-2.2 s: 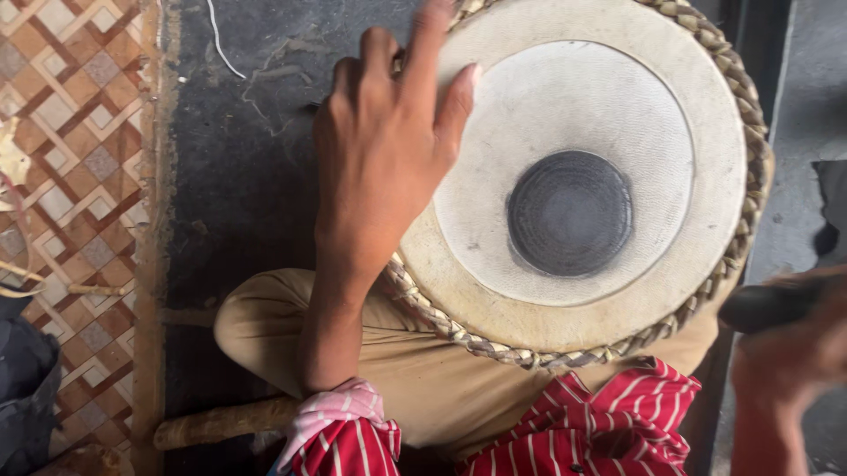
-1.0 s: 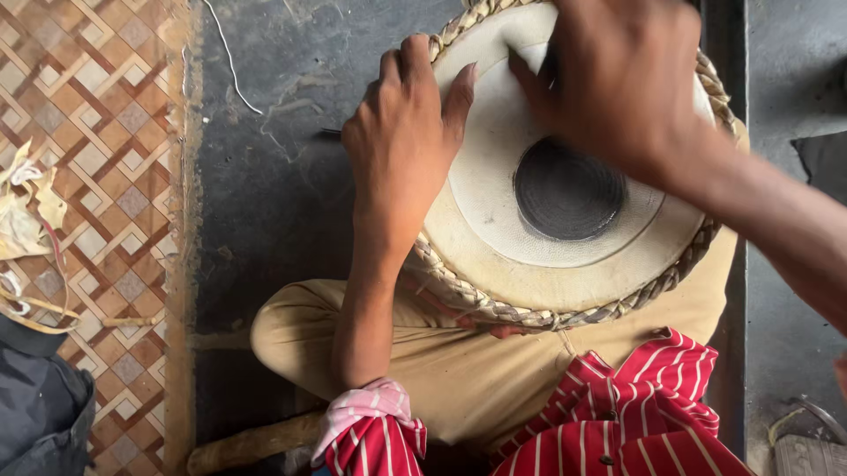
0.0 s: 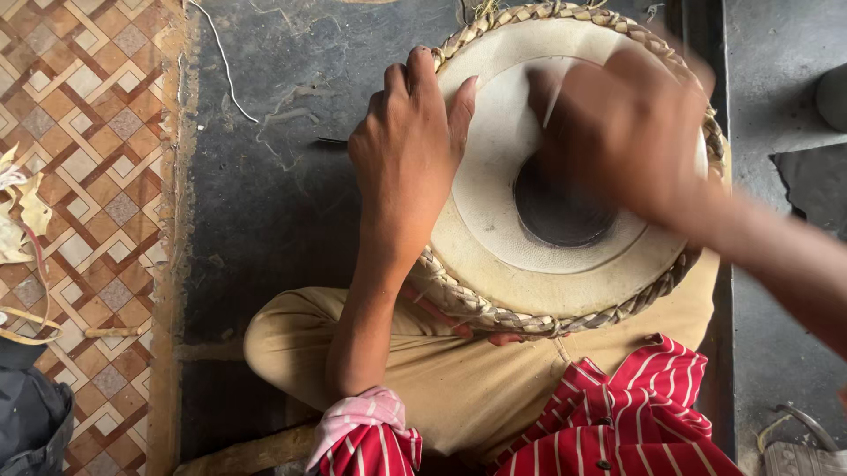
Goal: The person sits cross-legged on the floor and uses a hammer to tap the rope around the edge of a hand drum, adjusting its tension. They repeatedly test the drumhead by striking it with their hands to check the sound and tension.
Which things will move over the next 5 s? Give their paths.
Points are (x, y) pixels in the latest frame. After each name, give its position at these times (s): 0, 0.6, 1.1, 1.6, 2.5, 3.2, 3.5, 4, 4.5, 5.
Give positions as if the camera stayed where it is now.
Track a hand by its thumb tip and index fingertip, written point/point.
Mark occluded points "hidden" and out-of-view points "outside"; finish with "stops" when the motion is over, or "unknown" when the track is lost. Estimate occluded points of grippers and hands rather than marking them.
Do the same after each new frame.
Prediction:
left hand: (472, 81)/(422, 71) (463, 89)/(414, 72) (430, 92)/(413, 64) (414, 102)/(405, 76) (409, 103)/(402, 65) (421, 99)/(412, 65) (422, 95)/(412, 64) (419, 110)/(410, 70) stops
right hand: (558, 130)/(541, 85) (508, 218)/(513, 203) (542, 147)/(546, 121) (488, 181)/(480, 138) (515, 153)/(516, 117) (554, 120)/(548, 81) (552, 133)/(538, 95) (538, 186)/(524, 138) (563, 168)/(556, 138) (577, 165)/(571, 130)

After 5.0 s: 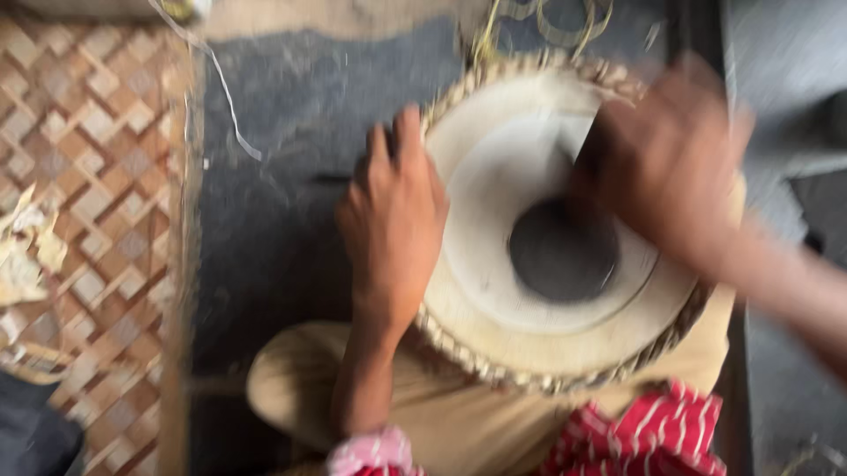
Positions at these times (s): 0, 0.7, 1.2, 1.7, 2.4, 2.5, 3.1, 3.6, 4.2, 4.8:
tabla drum with braided rim: (566, 222) (560, 217) (564, 218) (567, 217) (564, 217) (566, 217) (548, 222) (535, 222) (529, 220) (527, 219)
smooth black polishing stone: hidden (622, 103) (616, 91) (609, 80) (632, 48) (635, 43) (553, 285) hidden hidden hidden
left hand: (415, 150)/(405, 111) (411, 148)/(405, 111) (412, 146)/(406, 115) (416, 151)/(405, 106) (408, 149)/(403, 113) (413, 153)/(403, 108) (562, 315)/(545, 240) (595, 254)/(582, 248) (482, 162)/(485, 153) (482, 129)/(492, 115)
right hand: (578, 205)/(571, 171) (572, 145)/(631, 72) (586, 143)/(620, 98) (598, 85)/(597, 61) (572, 136)/(581, 128) (600, 63)/(612, 53) (704, 197)/(745, 155) (681, 266)/(712, 206) (676, 270)/(704, 213) (679, 261)/(706, 222)

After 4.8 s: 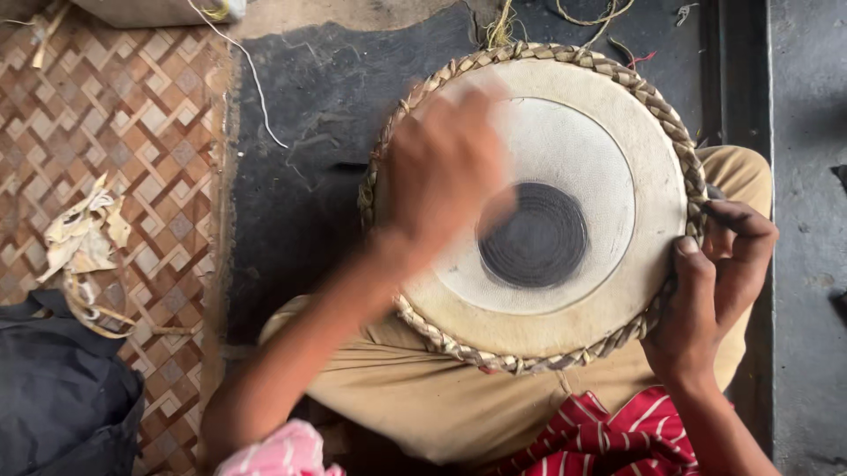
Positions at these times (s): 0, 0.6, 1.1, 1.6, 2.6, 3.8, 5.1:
tabla drum with braided rim: (532, 208) (534, 203) (537, 199) (537, 202) (538, 197) stops
left hand: (478, 117)/(489, 104) (502, 119)/(503, 118) (412, 38)/(421, 46) (506, 157)/(502, 134) (462, 49)/(474, 78) (459, 51)/(474, 44) (594, 189)/(598, 197)
right hand: (690, 254)/(721, 212) (697, 251)/(739, 217) (698, 248)/(739, 218) (701, 250)/(737, 221) (705, 245)/(736, 224) (704, 232)/(743, 214) (708, 239)/(737, 219)

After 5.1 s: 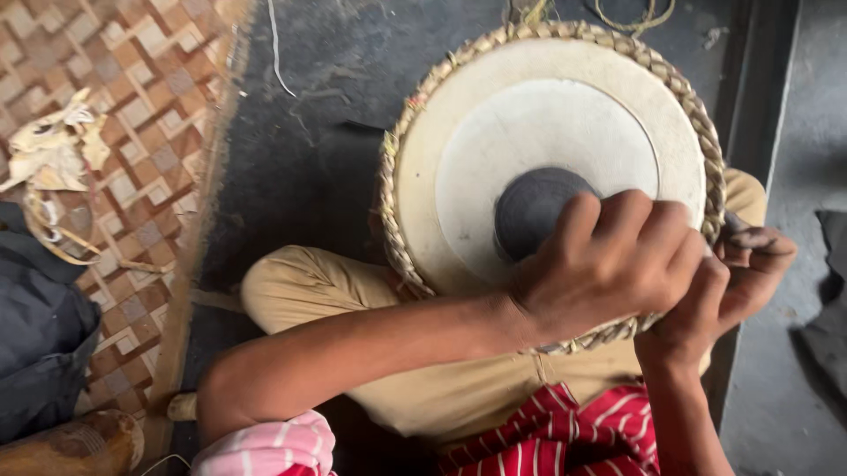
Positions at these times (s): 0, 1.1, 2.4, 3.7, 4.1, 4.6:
left hand: (611, 190)/(614, 198) (581, 173)/(580, 180) (614, 101)/(613, 113) (504, 61)/(507, 56) (551, 118)/(550, 111) (615, 167)/(608, 158)

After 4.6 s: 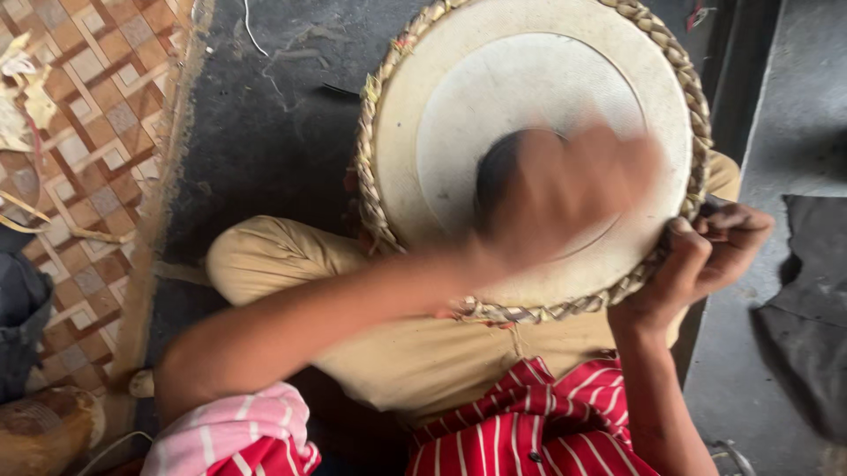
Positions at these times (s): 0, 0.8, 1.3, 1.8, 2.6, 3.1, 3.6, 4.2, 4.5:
left hand: (601, 141)/(595, 132) (587, 162)/(579, 143) outside (532, 117)/(538, 111) (520, 93)/(516, 76) (502, 80)/(476, 74) (453, 37)/(449, 23) outside/(496, 5) (594, 157)/(603, 146)
right hand: (685, 230)/(713, 229) (683, 238)/(709, 237) (677, 237)/(706, 231) (674, 243)/(703, 239) (672, 236)/(693, 235) (668, 232)/(686, 229) (665, 237)/(688, 227) (672, 238)/(701, 227) (669, 242)/(698, 229)

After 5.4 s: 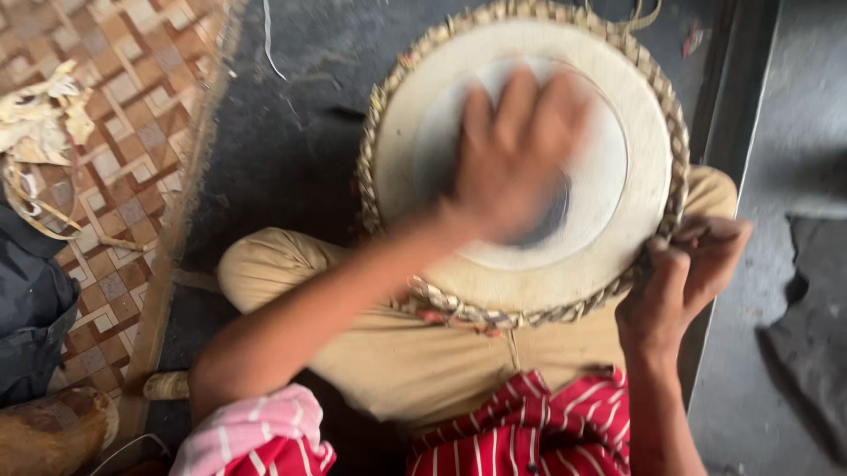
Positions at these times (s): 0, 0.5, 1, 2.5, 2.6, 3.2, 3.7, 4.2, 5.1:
tabla drum with braided rim: (524, 165) (527, 166) (545, 169) (543, 178) stops
smooth black polishing stone: hidden hidden (641, 135) (587, 103) (590, 99) (612, 72) (602, 59) (593, 46) hidden
left hand: (545, 128)/(566, 100) (581, 198)/(572, 160) (471, 102)/(429, 34) (472, 87)/(439, 61) (477, 87)/(441, 53) (494, 89)/(437, 43) (490, 85)/(438, 52) (485, 72)/(435, 43) (481, 72)/(434, 51)
right hand: (660, 248)/(679, 243) (637, 256)/(641, 212) (585, 137)/(623, 95) (562, 132)/(634, 44) (558, 180)/(549, 142) (558, 123)/(605, 72) (543, 176)/(560, 124) (553, 89)/(594, 55) (537, 178)/(535, 163)

